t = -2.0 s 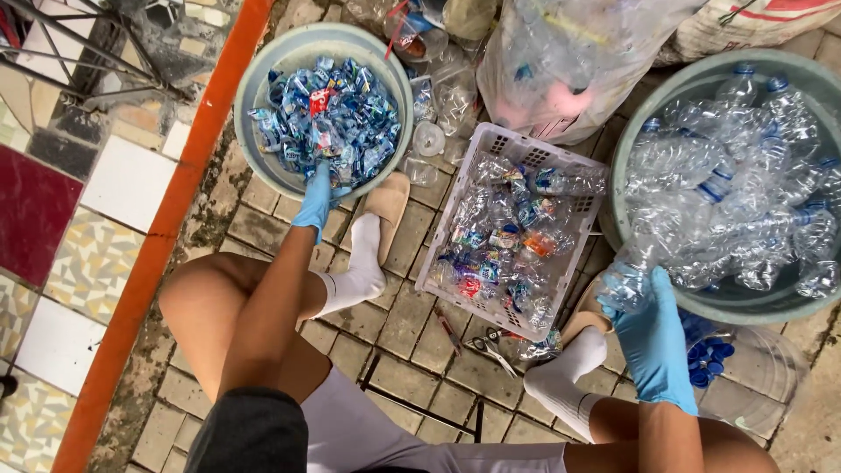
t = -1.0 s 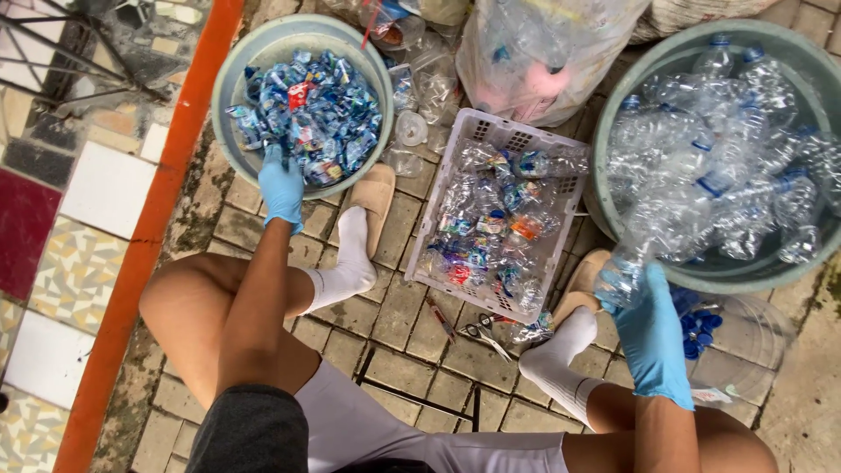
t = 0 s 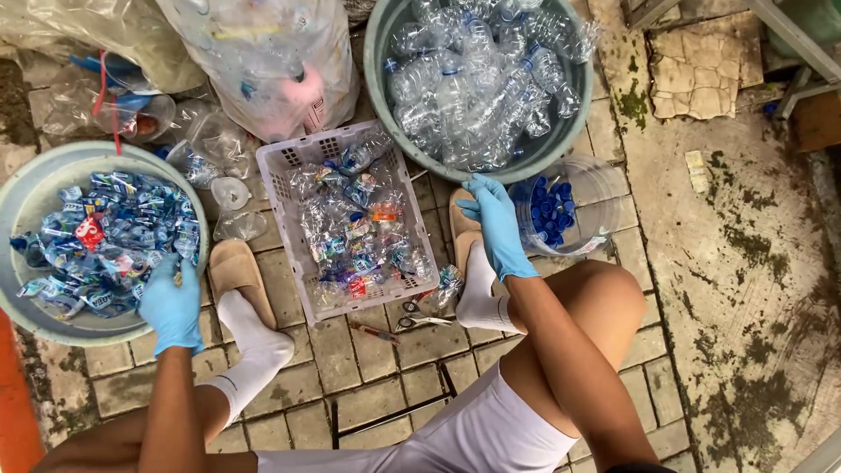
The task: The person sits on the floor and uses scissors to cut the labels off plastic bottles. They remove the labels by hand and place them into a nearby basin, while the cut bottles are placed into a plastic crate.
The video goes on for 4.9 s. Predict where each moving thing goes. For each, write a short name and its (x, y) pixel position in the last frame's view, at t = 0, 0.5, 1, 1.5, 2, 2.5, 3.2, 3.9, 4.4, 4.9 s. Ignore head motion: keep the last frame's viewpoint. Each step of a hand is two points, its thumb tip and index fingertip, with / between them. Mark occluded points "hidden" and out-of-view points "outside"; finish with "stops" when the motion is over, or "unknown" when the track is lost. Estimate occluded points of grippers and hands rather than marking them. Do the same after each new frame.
clear Aqua bottle with blue neck ring: hidden hidden (323, 245) (323, 245) (332, 246) (316, 274) (274, 294) (264, 300) (313, 310) (325, 286)
blue multicolored Aqua label: hidden hidden hidden hidden (332, 248) (305, 277) (271, 292) (248, 286) (315, 290) (316, 270)
black-handled scissors: (420, 318) (420, 318) (420, 318) (420, 318) (420, 318) (411, 316) (396, 312) (397, 270) (415, 269) (401, 264)
left hand: (185, 264)/(173, 257) (331, 268)/(325, 257) (358, 284)/(341, 260) (362, 277)/(339, 253) (347, 265)/(321, 250) (301, 306)/(280, 274) (275, 304)/(251, 260) (210, 277)/(230, 240) (308, 274)/(319, 251) (291, 254)/(304, 220)
right hand: (474, 187)/(470, 180) (461, 190)/(456, 176) (442, 199)/(441, 185) (422, 311)/(428, 306) (426, 320)/(430, 316) (402, 304)/(404, 301) (386, 323)/(392, 315) (391, 306)/(387, 260) (403, 300)/(410, 244) (414, 276)/(417, 229)

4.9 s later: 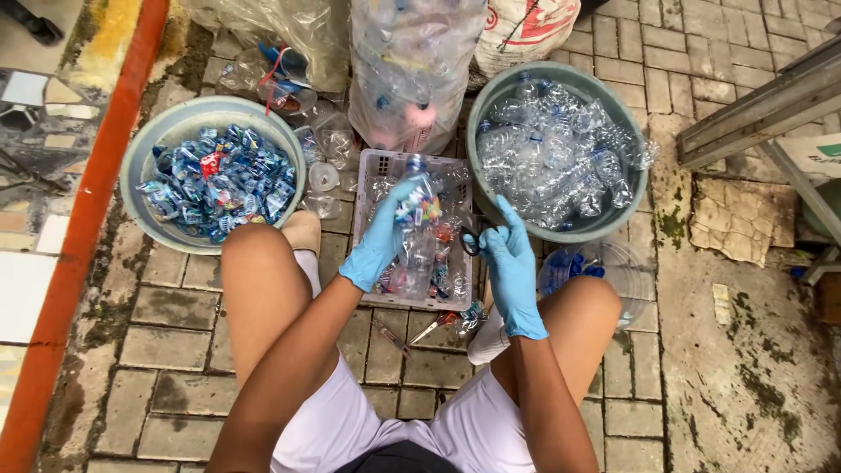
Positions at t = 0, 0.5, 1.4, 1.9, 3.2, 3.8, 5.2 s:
clear Aqua bottle with blue neck ring: (415, 227) (391, 203) (396, 215) stops
blue multicolored Aqua label: (418, 208) (382, 178) (391, 188) (395, 188) (410, 200) stops
black-handled scissors: (472, 239) (432, 238) (427, 243) (426, 244) (426, 265) stops
left hand: (415, 181)/(420, 173) (356, 135)/(367, 142) (371, 171)/(387, 160) (383, 176)/(382, 153) (397, 167)/(404, 160) (401, 177)/(403, 165) (387, 168)/(410, 165)
right hand: (491, 234)/(502, 204) (459, 263)/(457, 234) (437, 294)/(439, 254) (442, 290)/(437, 254) (424, 294)/(434, 274) (420, 286)/(427, 270) (418, 286)/(431, 271)

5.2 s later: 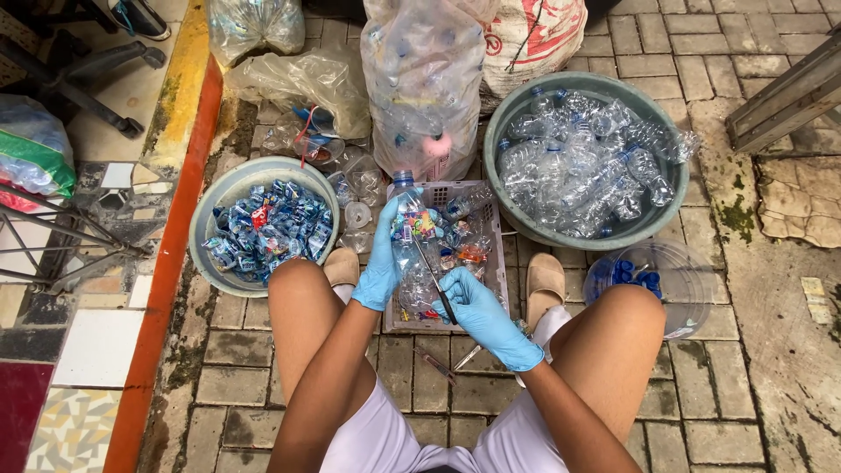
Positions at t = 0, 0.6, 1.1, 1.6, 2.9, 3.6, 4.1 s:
clear Aqua bottle with blue neck ring: (415, 242) (422, 245) (422, 244) (424, 246) (401, 231) (335, 225) (334, 230)
blue multicolored Aqua label: (415, 225) (422, 227) (422, 227) (426, 230) (399, 214) (333, 211) (332, 219)
black-handled scissors: (434, 279) (437, 281) (438, 282) (440, 285) (434, 283) (477, 356) (471, 352)
left hand: (393, 197)/(416, 192) (406, 204)/(413, 196) (402, 206)/(412, 195) (403, 210)/(418, 197) (381, 174)/(395, 192) (311, 191)/(327, 184) (316, 199)/(332, 198)
right hand: (434, 304)/(446, 289) (433, 306)/(447, 290) (434, 305)/(445, 291) (431, 309)/(443, 294) (433, 312)/(446, 293) (485, 361)/(487, 357) (484, 359)/(477, 356)

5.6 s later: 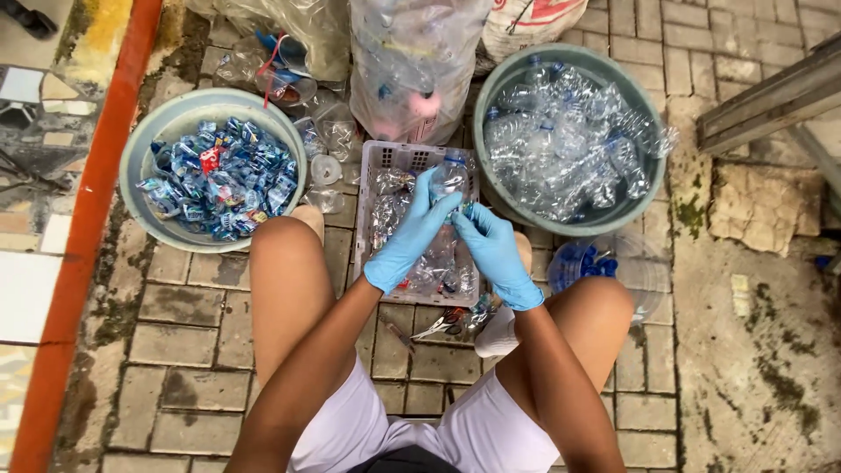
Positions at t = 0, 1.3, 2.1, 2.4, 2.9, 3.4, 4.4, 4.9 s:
clear Aqua bottle with blue neck ring: (440, 217) (434, 219) (442, 217) (443, 217) (425, 216) (412, 223) (210, 167) (184, 167)
blue multicolored Aqua label: (455, 210) (472, 205) (475, 204) (480, 199) (474, 194) (458, 199) (244, 149) (248, 220)
left hand: (462, 191)/(446, 166) (434, 187)/(442, 175) (451, 184)/(449, 171) (454, 189)/(446, 175) (455, 195)/(437, 176) (432, 201)/(418, 179) (233, 161)/(169, 154) (192, 168)/(127, 152)
right hand: (455, 216)/(454, 224) (489, 206)/(485, 213) (499, 206)/(492, 198) (504, 202)/(498, 190) (519, 194)/(519, 187) (508, 189)/(510, 189) (259, 138)/(260, 140) (262, 168)/(274, 166)

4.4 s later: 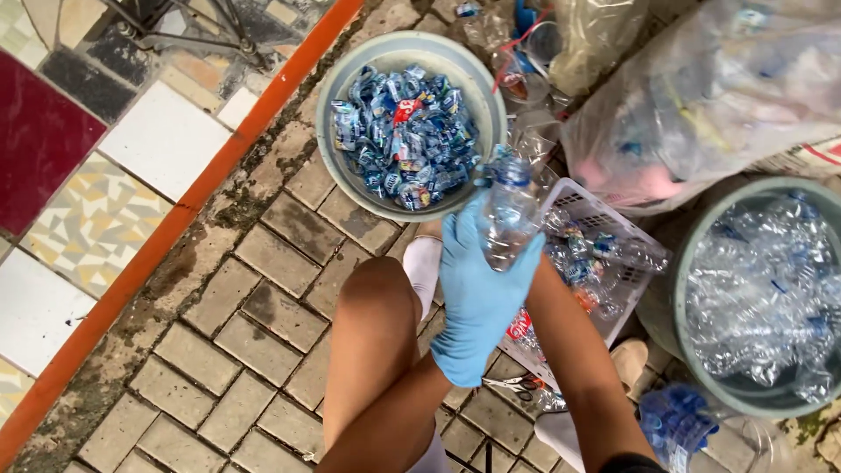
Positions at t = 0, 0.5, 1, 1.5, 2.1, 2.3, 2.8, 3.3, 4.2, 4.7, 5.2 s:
clear Aqua bottle with blue neck ring: (509, 217) (500, 214) (537, 221) (600, 305) outside outside outside hidden hidden hidden hidden
blue multicolored Aqua label: (489, 168) (406, 201) stops
clear bottle with red Vit label: (505, 328) (505, 328) (505, 328) (505, 328) (505, 328) (505, 328) (505, 328) (505, 328) (505, 328) (515, 326) (558, 323)
left hand: (552, 237)/(497, 195) (525, 234)/(474, 181) (586, 251)/(523, 196) (664, 299)/(610, 249) (615, 348)/(613, 343) (619, 348)/(623, 346) (620, 333)/(619, 333) (625, 325)/(624, 325) (548, 346)/(550, 339) (508, 332)/(530, 315) (553, 340)/(567, 312)
right hand: (495, 155)/(489, 153) (448, 159)/(455, 161) (480, 162)/(479, 163) (626, 357)/(609, 330) outside outside (829, 402)/(789, 386) (574, 387)/(568, 384) (541, 389)/(535, 390) stops

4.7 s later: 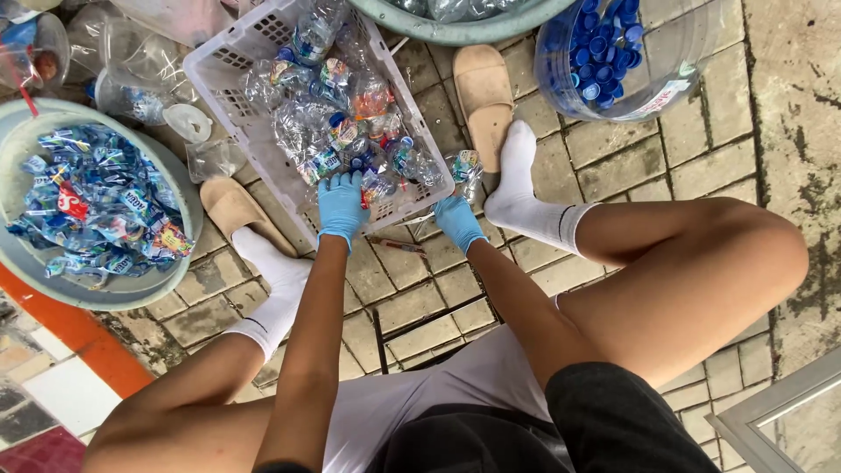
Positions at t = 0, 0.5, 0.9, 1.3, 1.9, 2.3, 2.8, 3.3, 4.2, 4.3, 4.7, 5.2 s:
black-handled scissors: (428, 217) (428, 212) (428, 226) (448, 248) (415, 245) (351, 357) (293, 338) (286, 335) (285, 334) (284, 330) (274, 337) (263, 340)
clear bottle with red Vit label: (365, 192) (349, 170) (291, 176) (210, 234) (95, 378) (80, 318) (75, 317) (106, 304) (147, 290) (139, 296) (104, 318) (93, 326)
left hand: (360, 208)/(357, 174) (355, 193)/(332, 161) (317, 195)/(273, 164) (143, 300)/(134, 208) outside outside outside outside outside outside outside outside
right hand: (445, 204)/(441, 211) (447, 201)/(442, 205) (444, 216)/(438, 219) (451, 256)/(453, 251) (427, 321)/(415, 311) (340, 428)/(345, 413) (315, 404)/(331, 412) (311, 405)/(323, 414) (285, 422)/(277, 402) (286, 420)/(278, 399) (276, 421)/(284, 402) (266, 422)/(279, 411)

